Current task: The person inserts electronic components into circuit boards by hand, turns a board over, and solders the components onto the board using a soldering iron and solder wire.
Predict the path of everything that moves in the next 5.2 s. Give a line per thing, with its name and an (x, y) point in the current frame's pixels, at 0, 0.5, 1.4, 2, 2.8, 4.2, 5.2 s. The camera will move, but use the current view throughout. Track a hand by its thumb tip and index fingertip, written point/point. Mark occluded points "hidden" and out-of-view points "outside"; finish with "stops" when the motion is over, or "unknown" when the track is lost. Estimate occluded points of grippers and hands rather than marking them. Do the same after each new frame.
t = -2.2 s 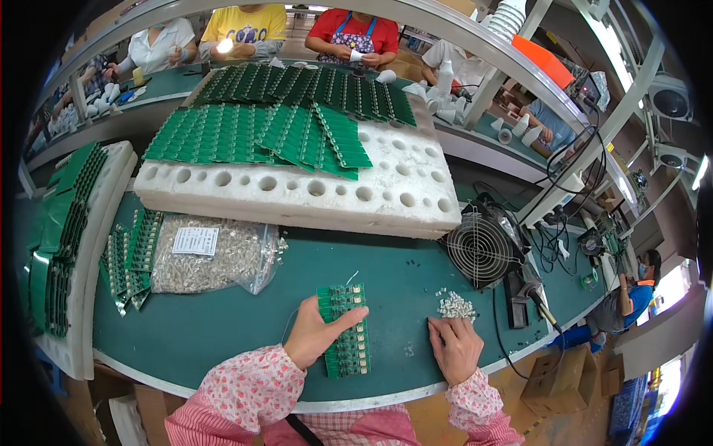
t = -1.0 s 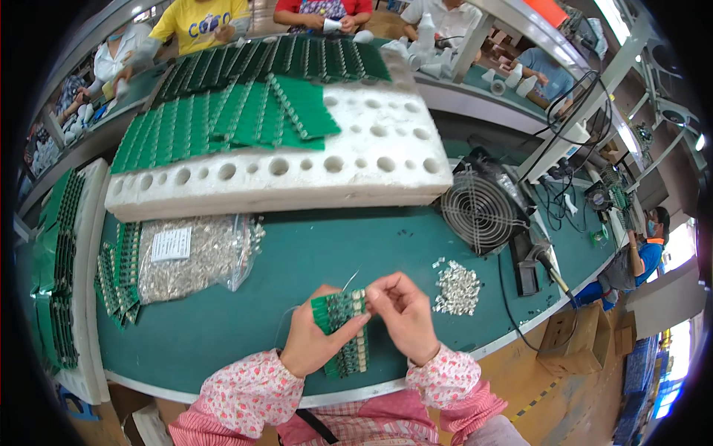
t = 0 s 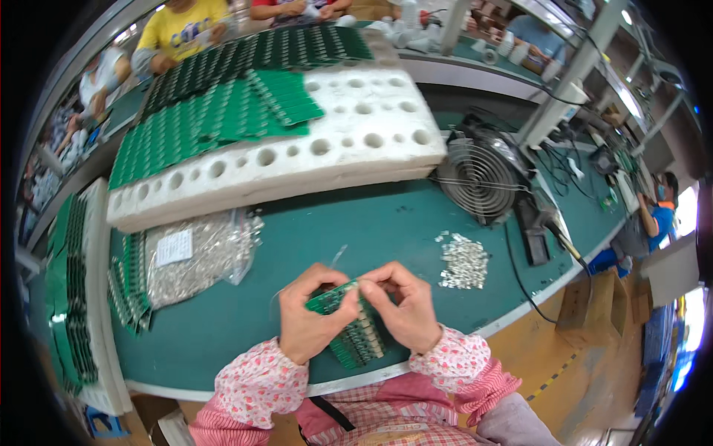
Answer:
green circuit board panel: (349, 324) (340, 308) (354, 307) (333, 308) (333, 314) (341, 318) (344, 316)
thin solder wire: (333, 262) (341, 261) (297, 306) (338, 260) (332, 261) (341, 269) (351, 269)
left hand: (352, 294)/(344, 287) (352, 296)/(348, 288) (364, 296)/(360, 286) (347, 293)/(346, 288) (350, 298)/(344, 283) (355, 304)/(351, 291) (357, 305)/(357, 292)
right hand: (362, 287)/(361, 281) (437, 272)/(465, 237) (438, 240)/(444, 239) (418, 233)/(419, 226) (371, 291)/(371, 286) (363, 288)/(368, 284) (423, 245)/(429, 238)

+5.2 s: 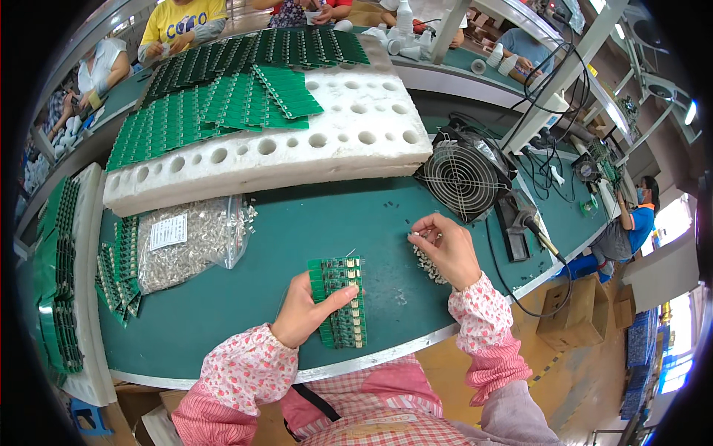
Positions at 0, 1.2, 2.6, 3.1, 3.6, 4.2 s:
thin solder wire: (348, 256) (352, 254) (345, 252) (342, 251) (338, 251) (279, 296)
small silver connector: (417, 233) (387, 279) (359, 278) (358, 280) hidden hidden
right hand: (414, 239)/(421, 233) (390, 283)/(385, 275) (365, 277)/(364, 278) (364, 282)/(365, 279) (384, 273)/(391, 263) (401, 252)/(407, 247)

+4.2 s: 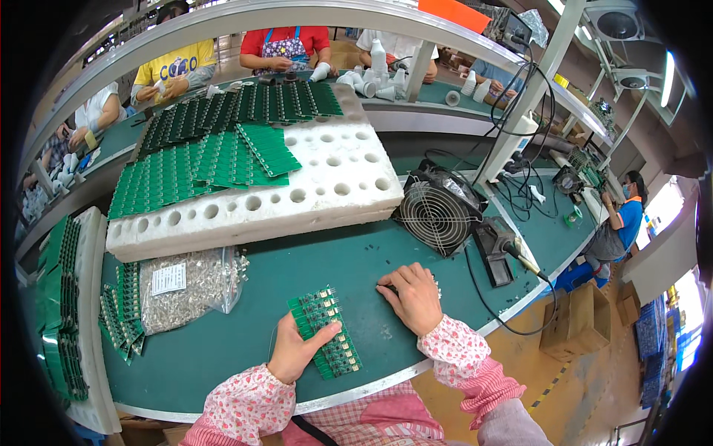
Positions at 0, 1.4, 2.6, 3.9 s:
right hand: (384, 290)/(389, 285) (351, 321)/(357, 307) (396, 276)/(398, 274) (356, 325)/(359, 322)

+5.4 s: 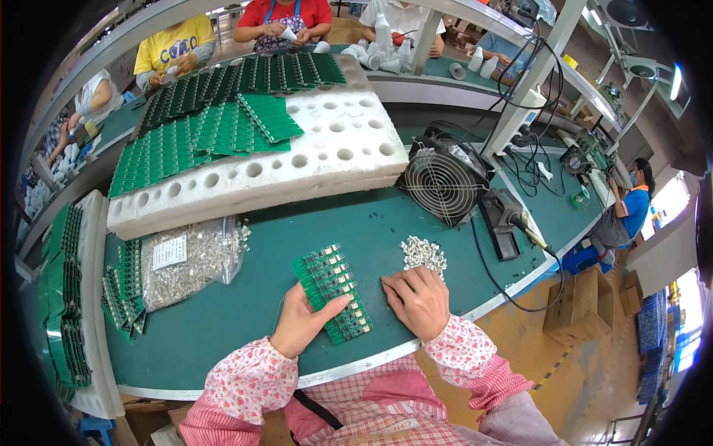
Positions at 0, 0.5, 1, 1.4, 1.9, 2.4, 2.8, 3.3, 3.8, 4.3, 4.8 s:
small silver connector: hidden (372, 294) (355, 297) hidden hidden hidden hidden hidden hidden hidden hidden
small silver connector: hidden hidden hidden hidden (404, 276) (382, 278) (380, 280) (377, 288) (356, 296) (356, 298) hidden
right hand: (388, 287)/(391, 282) (379, 294)/(379, 289) (360, 298)/(362, 294) (362, 299)/(366, 295) (398, 278)/(399, 267) (389, 284)/(392, 275) (389, 285)/(390, 276) (386, 294)/(385, 286) (362, 298)/(358, 296) stops

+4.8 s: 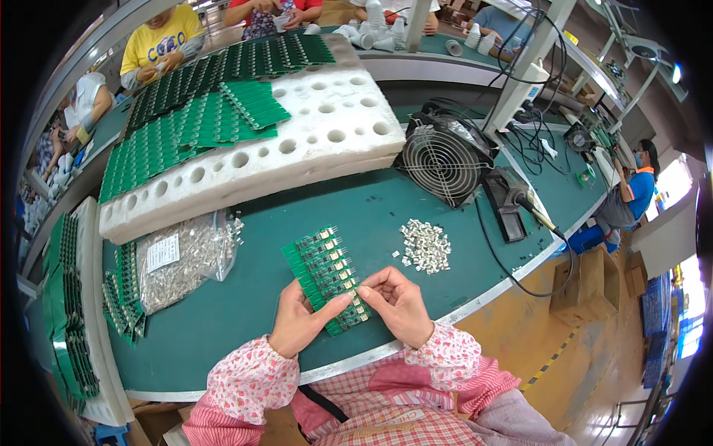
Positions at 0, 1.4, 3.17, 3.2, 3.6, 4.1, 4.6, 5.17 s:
green circuit board panel: (326, 282) (313, 273) stops
left hand: (348, 298)/(341, 276) (337, 286)/(329, 271) stops
right hand: (361, 291)/(363, 286) (360, 286)/(358, 284) (372, 288)/(371, 285) (369, 289)/(368, 287) (363, 286)/(365, 285) (360, 286)/(366, 283) (412, 265)/(413, 258) (391, 287)/(391, 278)

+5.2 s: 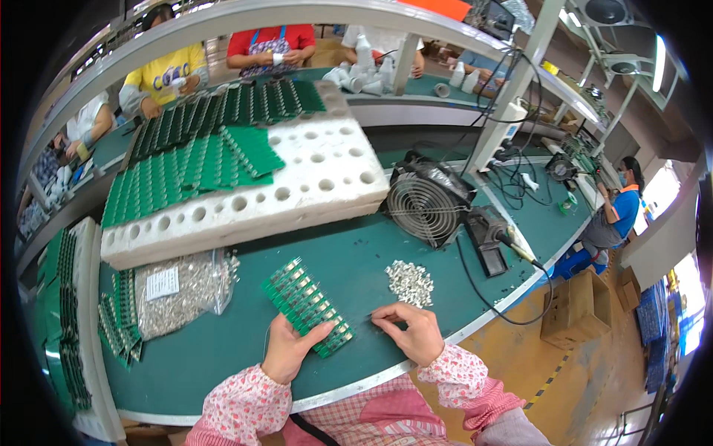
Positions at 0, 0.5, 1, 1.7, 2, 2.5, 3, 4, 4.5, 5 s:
green circuit board panel: (308, 308) (310, 308) (309, 308) (310, 307) (310, 307) (310, 307) (304, 304) (336, 319) (348, 334) (347, 336)
thin solder wire: (265, 338) (266, 338) (266, 339) (266, 340) (265, 340) (266, 339) (264, 340) (290, 284) (303, 314) (304, 315)
small silver connector: (371, 317) (363, 328) (359, 331) (359, 330) (359, 330) (358, 328) hidden hidden hidden hidden
left hand: (330, 326)/(319, 305) (332, 325)/(323, 305) (334, 324)/(325, 305) (334, 324)/(327, 306) (334, 324)/(326, 306) (333, 324)/(326, 305) (328, 323)/(321, 304) (312, 324)/(303, 307) (317, 341)/(313, 331) (318, 342)/(312, 331)
right hand: (379, 323)/(378, 315) (368, 329)/(366, 324) (364, 332)/(367, 318) (364, 331)/(364, 315) (363, 331)/(364, 314) (361, 329)/(363, 315) (357, 329)/(352, 320) (390, 332)/(388, 322) (395, 341)/(397, 329) (392, 341)/(394, 330)

